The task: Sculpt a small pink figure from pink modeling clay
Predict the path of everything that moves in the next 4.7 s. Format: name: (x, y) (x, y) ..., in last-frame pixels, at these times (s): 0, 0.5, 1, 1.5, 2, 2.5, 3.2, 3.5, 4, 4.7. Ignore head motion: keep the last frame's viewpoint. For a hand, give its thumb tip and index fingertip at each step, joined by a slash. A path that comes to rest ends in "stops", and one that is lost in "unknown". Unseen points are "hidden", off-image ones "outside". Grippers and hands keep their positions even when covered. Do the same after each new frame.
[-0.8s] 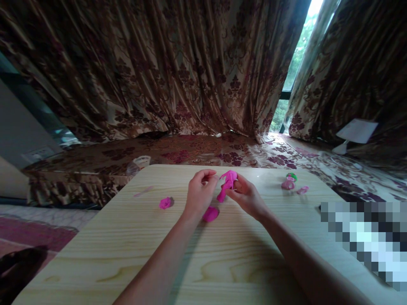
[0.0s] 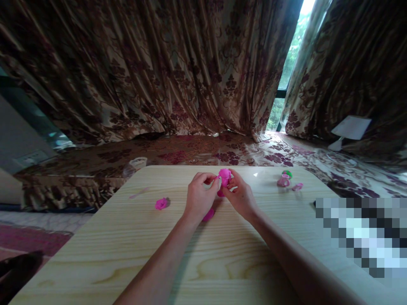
large pink clay lump: (209, 215) (209, 215) (209, 215) (209, 215) (209, 215) (209, 215) (209, 215) (209, 215) (219, 211) (216, 222)
left hand: (217, 180)/(217, 179) (224, 186)/(223, 182) (226, 188)/(224, 190) (224, 190)/(223, 191) (218, 196)/(217, 197) (216, 197)/(217, 197) (216, 195)/(217, 196) (206, 199)/(207, 198) (215, 208)/(221, 206) (215, 216)/(220, 224)
right hand: (224, 188)/(228, 170) (222, 192)/(226, 169) (225, 179)/(221, 171) (226, 182)/(218, 168) (222, 184)/(214, 171) (232, 192)/(228, 189) (224, 195)/(223, 196) (232, 202)/(228, 200) (219, 215)/(216, 214) (219, 220)/(214, 227)

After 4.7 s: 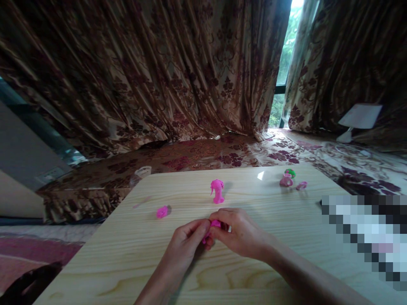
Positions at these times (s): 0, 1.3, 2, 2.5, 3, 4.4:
pink clay figure: (218, 191) (218, 191) (218, 191) (218, 191) (217, 188) (221, 182)
large pink clay lump: (212, 229) (211, 229) (179, 215) (177, 221) stops
small pink clay strip: hidden hidden (235, 207) (239, 203) (243, 200) (242, 197)
left hand: (210, 223)/(217, 231) (207, 222)/(212, 241) (178, 213)/(184, 211) (206, 210)/(204, 205) (222, 194)/(214, 194) (227, 188)/(221, 187)
right hand: (215, 227)/(210, 235) (214, 233)/(205, 225) (228, 211)/(227, 218) (233, 212)/(229, 207) (239, 204)/(236, 202) (240, 198)/(237, 196)

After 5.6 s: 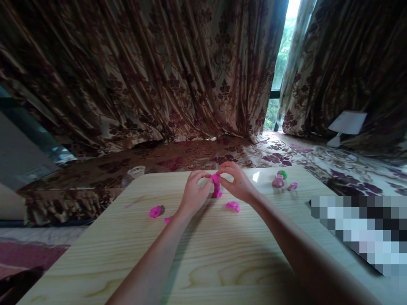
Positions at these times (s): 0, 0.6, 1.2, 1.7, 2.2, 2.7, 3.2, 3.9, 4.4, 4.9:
small pink clay strip: (233, 206) (233, 206) (227, 198) (223, 198) (223, 201) (201, 202) (210, 221) stops
left hand: (212, 179)/(211, 178) (214, 178)/(214, 177) (225, 197)/(227, 189) (222, 195)/(227, 203) (223, 197)/(228, 206) (209, 203)/(209, 210) (218, 199)/(224, 198) (222, 201)/(224, 207) stops
right hand: (219, 178)/(217, 176) (228, 177)/(225, 171) (231, 201)/(226, 203) (226, 204)/(221, 203) (227, 203)/(223, 204) (236, 190)/(232, 192) (226, 202)/(221, 202) (226, 202)/(222, 202) (227, 204)/(221, 201) (232, 193)/(230, 197)

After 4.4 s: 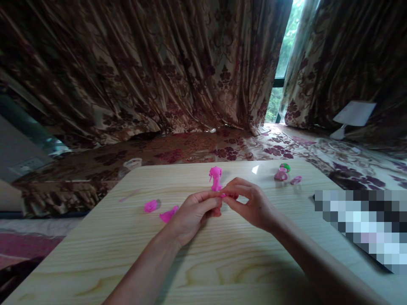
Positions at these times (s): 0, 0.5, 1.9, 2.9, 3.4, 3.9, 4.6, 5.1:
tiny pink clay bit: (223, 196) (220, 195) (210, 198) hidden hidden hidden hidden (206, 228)
left hand: (223, 200)/(225, 201) (221, 197)/(223, 203) (192, 180)/(215, 170) (175, 202)/(209, 185) (185, 203)/(213, 187) (194, 195)/(223, 185) (189, 200)/(219, 186) (189, 199)/(218, 185)
right hand: (226, 199)/(219, 196) (231, 187)/(229, 191) (220, 208)/(204, 199) (189, 290)/(190, 224) (232, 230)/(215, 213) (222, 222)/(217, 224) (204, 280)/(189, 239) (218, 254)/(201, 229)

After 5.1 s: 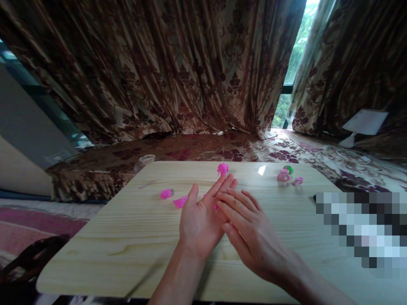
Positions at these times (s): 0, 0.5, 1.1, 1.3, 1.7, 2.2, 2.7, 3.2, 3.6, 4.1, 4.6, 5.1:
small pink clay strip: (217, 205) (217, 205) (217, 205) (217, 205) (217, 205) (217, 205) (217, 205) (219, 208) (219, 209) (225, 183) (208, 204) (208, 204)
tiny pink clay bit: (216, 207) (219, 184) (223, 166) hidden hidden hidden hidden hidden hidden hidden hidden hidden
left hand: (203, 184)/(226, 176) (205, 175)/(225, 172) (218, 164)/(222, 162) (219, 165)/(225, 163) (219, 165)/(225, 165) (220, 166)/(224, 164) (222, 167)/(224, 164) (208, 164)/(210, 162) (215, 175)/(217, 174) (226, 185)/(230, 186) (224, 182)/(227, 192) (226, 184)/(226, 195)
right hand: (225, 224)/(212, 204) (227, 199)/(222, 199) (226, 168)/(222, 168) (226, 168)/(222, 169) (224, 168)/(221, 169) (233, 167)/(225, 165) (242, 166)/(234, 163) (222, 218)/(224, 215) (221, 214)/(222, 213) (228, 187)/(222, 185) (228, 189)/(222, 185) (228, 187)/(223, 188)

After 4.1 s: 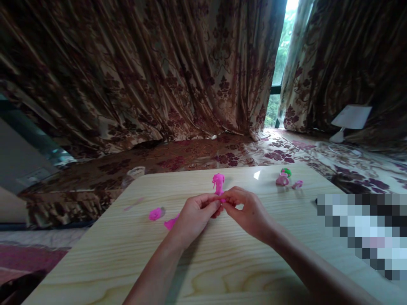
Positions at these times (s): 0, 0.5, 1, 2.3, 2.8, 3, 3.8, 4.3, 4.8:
small pink clay strip: (221, 201) (203, 228) stops
left hand: (223, 201)/(227, 201) (220, 198)/(224, 210) (223, 201)/(223, 213) (196, 188)/(219, 181) (184, 186)/(211, 177) (184, 185)/(211, 177) (183, 184)/(210, 177) (175, 183)/(203, 174) (172, 183)/(198, 173)
right hand: (225, 204)/(218, 201) (226, 205)/(218, 201) (226, 204)/(219, 205) (213, 220)/(203, 205) (197, 245)/(190, 212) (194, 253)/(188, 216) (194, 251)/(191, 211) (194, 260)/(191, 215) (195, 257)/(193, 214)

